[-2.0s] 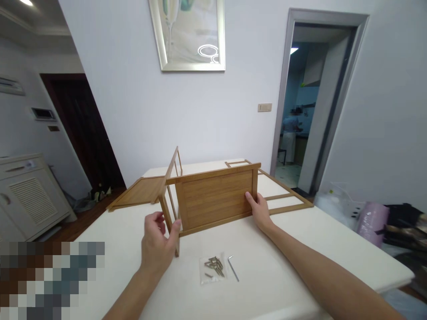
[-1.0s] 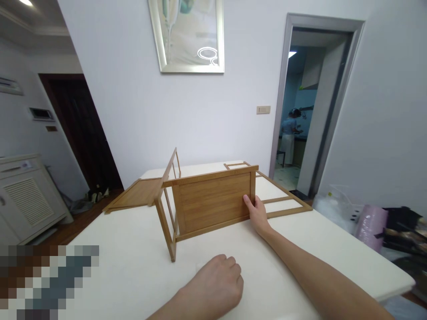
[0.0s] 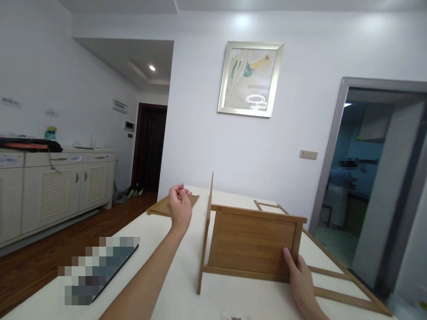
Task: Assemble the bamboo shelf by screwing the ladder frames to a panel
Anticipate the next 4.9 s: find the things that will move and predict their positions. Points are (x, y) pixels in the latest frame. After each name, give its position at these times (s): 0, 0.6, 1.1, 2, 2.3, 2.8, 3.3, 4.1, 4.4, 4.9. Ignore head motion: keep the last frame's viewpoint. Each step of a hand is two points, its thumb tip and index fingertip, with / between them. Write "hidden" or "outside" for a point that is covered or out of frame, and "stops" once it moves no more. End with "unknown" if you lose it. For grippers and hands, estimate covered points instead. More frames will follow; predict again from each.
left hand: (183, 190)/(185, 189) (197, 207)/(205, 203) (196, 207)/(205, 202) (197, 208)/(205, 203) (197, 205)/(202, 200) (196, 206)/(203, 203) (195, 203)/(198, 200) (196, 199)/(196, 199) (194, 199)/(196, 200) (193, 202)/(194, 203)
right hand: (284, 248)/(287, 259) (283, 246)/(283, 249) (282, 246)/(283, 249) (255, 223)/(263, 205) (221, 206)/(212, 198) (213, 209)/(206, 203) stops

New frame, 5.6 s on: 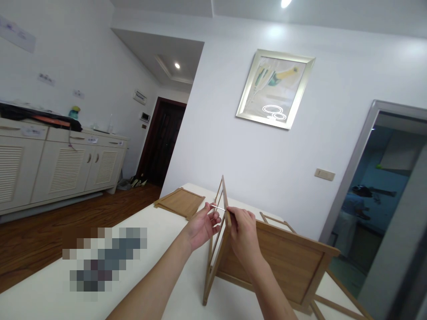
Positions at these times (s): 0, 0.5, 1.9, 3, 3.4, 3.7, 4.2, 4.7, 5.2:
bamboo shelf panel: (274, 260) (275, 260) (273, 258) (274, 258) (273, 257) (273, 257) (273, 256) (272, 252) (271, 251)

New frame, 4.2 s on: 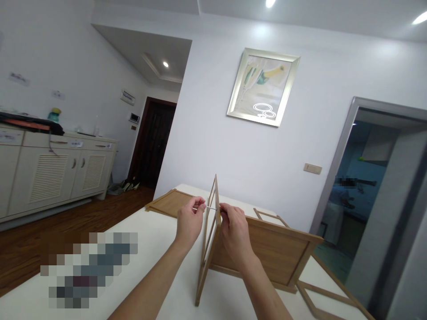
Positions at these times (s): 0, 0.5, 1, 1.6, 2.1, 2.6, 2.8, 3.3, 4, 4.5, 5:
bamboo ladder frame: (209, 236) (209, 236) (209, 236) (209, 235) (208, 234) (208, 229) (208, 225) stops
silver hex key: (207, 207) (208, 208) (208, 208) (209, 207) (205, 206) (215, 253) outside outside hidden hidden outside
left hand: (205, 203)/(206, 203) (203, 204)/(205, 205) (203, 203)/(204, 205) (204, 203)/(204, 203) (198, 201)/(197, 201) (210, 252)/(209, 244) (219, 314)/(225, 313) (219, 315)/outside (224, 317)/outside outside (217, 319)/(224, 318)
right hand: (226, 213)/(217, 206) (226, 213)/(217, 207) (226, 213)/(217, 207) (226, 213)/(217, 208) (225, 215)/(215, 210) (225, 217)/(215, 211) (228, 216)/(219, 211) (250, 228)/(248, 216) (283, 243)/(293, 227) (293, 245)/(326, 235) unknown

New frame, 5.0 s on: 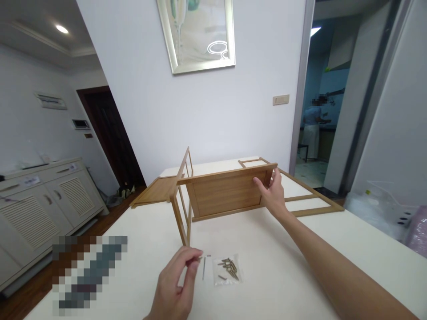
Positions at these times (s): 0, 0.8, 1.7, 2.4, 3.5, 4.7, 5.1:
bamboo ladder frame: (183, 196) (183, 196) (183, 196) (179, 200) stops
small metal screw: (200, 257) (181, 229) (185, 222) (185, 224) stops
left hand: (193, 260)/(199, 256) (176, 230)/(183, 228) (181, 232)/(188, 221) (188, 233)/(190, 228) (187, 234)/(189, 227) stops

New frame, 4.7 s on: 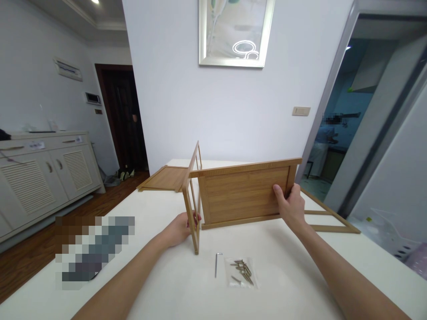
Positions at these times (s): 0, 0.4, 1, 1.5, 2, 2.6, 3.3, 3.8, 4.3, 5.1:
right hand: (275, 185)/(285, 189) (276, 184)/(285, 189) (275, 185)/(285, 190) (274, 186)/(284, 191) (274, 189)/(283, 196) (275, 210)/(281, 202) (283, 277)/(286, 268) (273, 260)/(274, 257) (278, 233)/(283, 220) (281, 232)/(284, 218)

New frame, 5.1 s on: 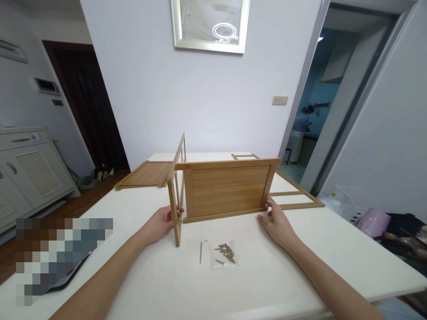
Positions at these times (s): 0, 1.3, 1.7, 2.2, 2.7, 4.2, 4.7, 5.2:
left hand: (180, 220)/(184, 214) (181, 220)/(178, 220) (179, 222)/(177, 222) (178, 222)/(178, 220) (178, 221)/(178, 219) (179, 222)/(180, 216) (177, 222)/(179, 218) (177, 221)/(183, 214)
right hand: (260, 213)/(264, 200) (260, 213)/(264, 201) (260, 213)/(264, 201) (260, 214)/(264, 201) (260, 214)/(264, 201) (260, 214)/(264, 200) (260, 214)/(264, 201) (242, 215)/(240, 214)

